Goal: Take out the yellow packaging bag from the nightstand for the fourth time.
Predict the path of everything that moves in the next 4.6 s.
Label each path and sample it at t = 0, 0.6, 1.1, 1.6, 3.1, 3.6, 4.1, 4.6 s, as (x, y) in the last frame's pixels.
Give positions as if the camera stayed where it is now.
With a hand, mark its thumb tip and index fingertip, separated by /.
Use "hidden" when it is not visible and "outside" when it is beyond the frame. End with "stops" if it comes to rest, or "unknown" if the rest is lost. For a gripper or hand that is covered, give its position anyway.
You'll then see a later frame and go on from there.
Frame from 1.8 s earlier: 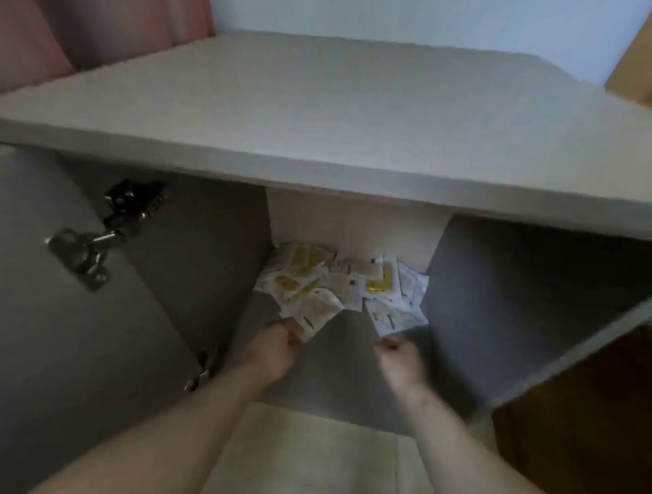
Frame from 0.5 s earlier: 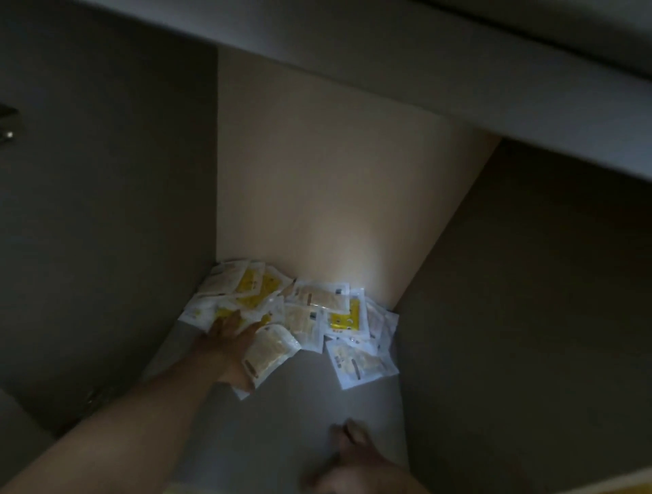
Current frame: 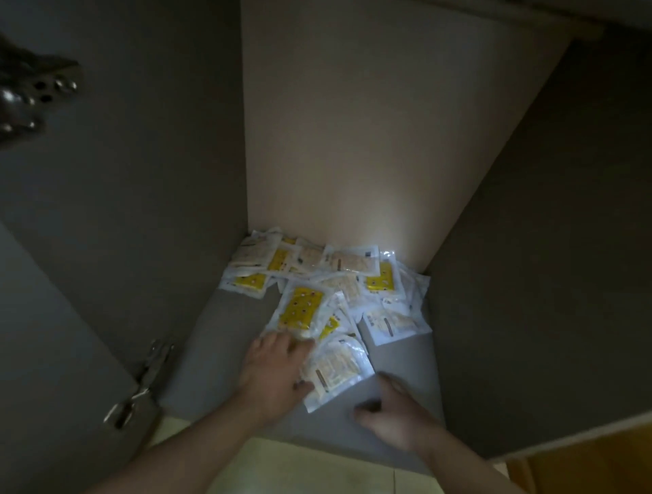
bunch of yellow and white packets: (309, 315) (327, 360) (320, 406) (306, 424) hidden hidden hidden hidden
single yellow packet with white back: (336, 372) (350, 454) outside outside hidden hidden hidden hidden
left hand: (313, 404)/(307, 346) (347, 423)/(335, 358) (282, 452)/(303, 399) (288, 426)/(285, 414) unknown
right hand: (349, 414)/(362, 397) (338, 383)/(382, 345) (343, 422)/(342, 410) (359, 422)/(345, 414) unknown

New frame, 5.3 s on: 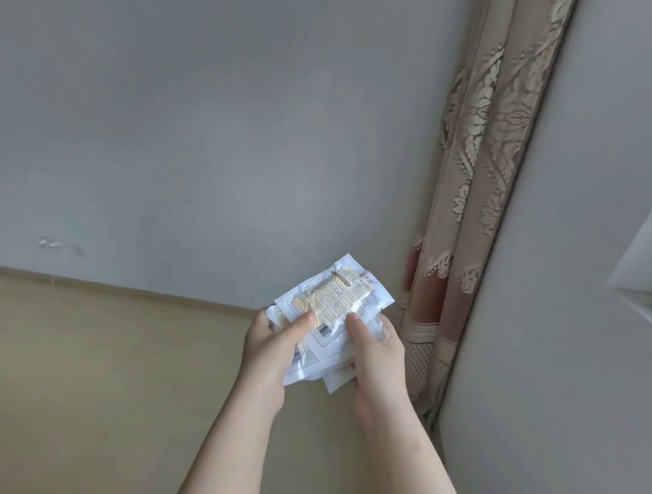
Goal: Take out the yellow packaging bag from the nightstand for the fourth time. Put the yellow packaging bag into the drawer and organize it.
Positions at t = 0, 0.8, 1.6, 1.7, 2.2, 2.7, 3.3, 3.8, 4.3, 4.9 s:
bunch of yellow and white packets: (329, 318) (201, 218) (73, 190) (59, 183) outside outside outside outside outside hidden
left hand: (315, 314)/(305, 308) (186, 218)/(180, 212) (74, 202)/(75, 190) (66, 195)/(61, 182) outside outside outside outside outside unknown
right hand: (345, 318)/(339, 311) (240, 221)/(231, 217) (70, 179)/(61, 189) (57, 182)/(50, 187) outside outside outside outside outside unknown

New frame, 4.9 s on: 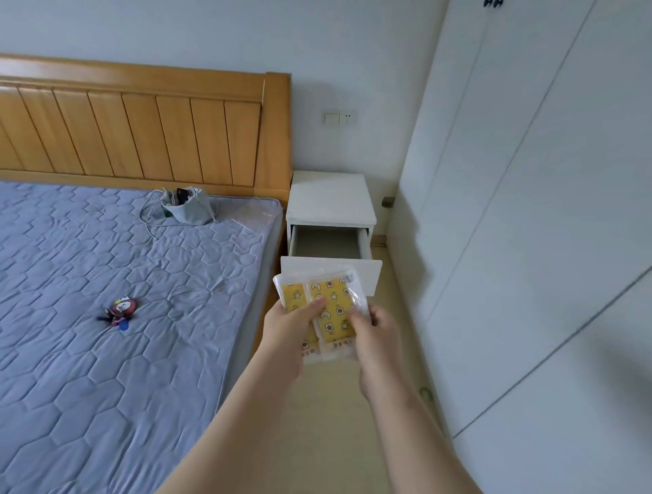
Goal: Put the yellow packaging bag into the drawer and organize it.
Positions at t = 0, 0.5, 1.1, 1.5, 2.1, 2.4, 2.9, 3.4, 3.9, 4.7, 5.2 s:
bunch of yellow and white packets: (321, 314) (315, 221) (299, 201) (309, 221) (314, 239) (317, 242) (318, 245) (318, 246) (316, 255) stops
left hand: (325, 295)/(321, 289) (318, 217)/(314, 218) (299, 200)/(298, 200) (304, 215)/(310, 214) (307, 233)/(316, 234) (312, 232)/(319, 237) (316, 242)/(316, 243) (310, 245)/(307, 241) (302, 250)/(301, 247) (309, 259)/(309, 243) (315, 259)/(310, 247)
right hand: (347, 307)/(344, 301) (330, 223)/(331, 220) (303, 201)/(308, 198) (310, 220)/(313, 221) (315, 239)/(316, 239) (318, 243)/(318, 242) (321, 243)/(321, 242) (322, 244)/(323, 243) (318, 252)/(323, 255) stops

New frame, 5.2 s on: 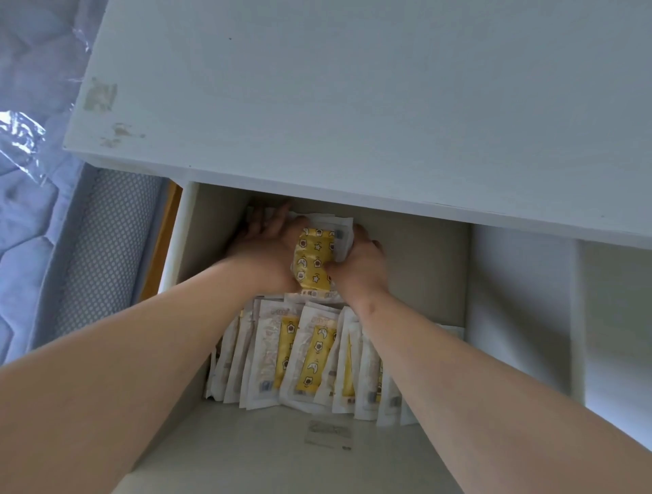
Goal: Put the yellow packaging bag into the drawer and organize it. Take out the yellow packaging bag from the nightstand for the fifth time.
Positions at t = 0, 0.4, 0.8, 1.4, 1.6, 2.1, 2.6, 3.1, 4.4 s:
bunch of yellow and white packets: (316, 257) (322, 259) (328, 264) hidden hidden hidden hidden hidden hidden
left hand: (312, 282)/(305, 210) (296, 285)/(303, 204) (299, 294)/(298, 200) unknown
right hand: (323, 253)/(339, 227) (323, 263)/(368, 217) (326, 271)/(385, 218) unknown

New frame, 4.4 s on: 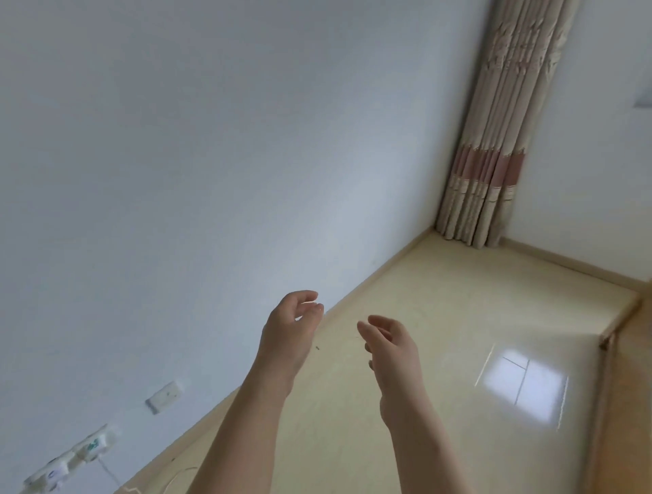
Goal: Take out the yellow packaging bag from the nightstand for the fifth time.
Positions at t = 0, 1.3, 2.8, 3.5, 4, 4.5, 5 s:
left hand: (313, 300)/(317, 289) (540, 148)/(544, 145) outside outside outside outside outside
right hand: (358, 322)/(364, 312) (551, 153)/(554, 153) outside outside outside outside outside

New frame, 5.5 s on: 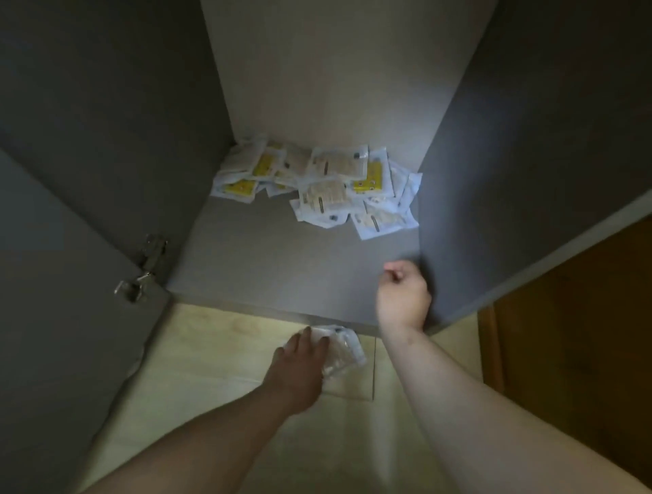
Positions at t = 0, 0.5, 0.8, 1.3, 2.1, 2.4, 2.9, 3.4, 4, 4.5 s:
single yellow packet with white back: (336, 349) (321, 351) (316, 341) (237, 258) (240, 254) (244, 265) (266, 278) (264, 275) (253, 280) (236, 243)
small bunch of white-backed yellow packets: (324, 201) (324, 201) (324, 201) (324, 201) (297, 247) (304, 275) (317, 283) (308, 272) (302, 271) (352, 248)
white packet with printed label: (338, 164) (338, 164) (338, 164) (338, 164) (278, 183) (313, 217) stops
yellow patterned packet: (371, 177) (371, 177) (371, 177) (371, 177) (327, 194) (364, 238) stops
left hand: (319, 368)/(327, 326) (304, 393)/(320, 355) (303, 348)/(307, 350) (238, 247)/(235, 254) (242, 250)/(242, 250) (234, 260)/(240, 263) (257, 271)/(262, 275) (255, 274)/(262, 270) (245, 280)/(252, 274) (241, 241)/(237, 233)
right hand: (390, 273)/(382, 262) (390, 286)/(383, 277) (382, 280)/(378, 272) (350, 247)/(352, 234) (280, 255)/(291, 219) (295, 279)/(311, 242) (308, 339)/(333, 266) (331, 262)/(337, 217) (300, 293)/(299, 255) (351, 244)/(344, 252)

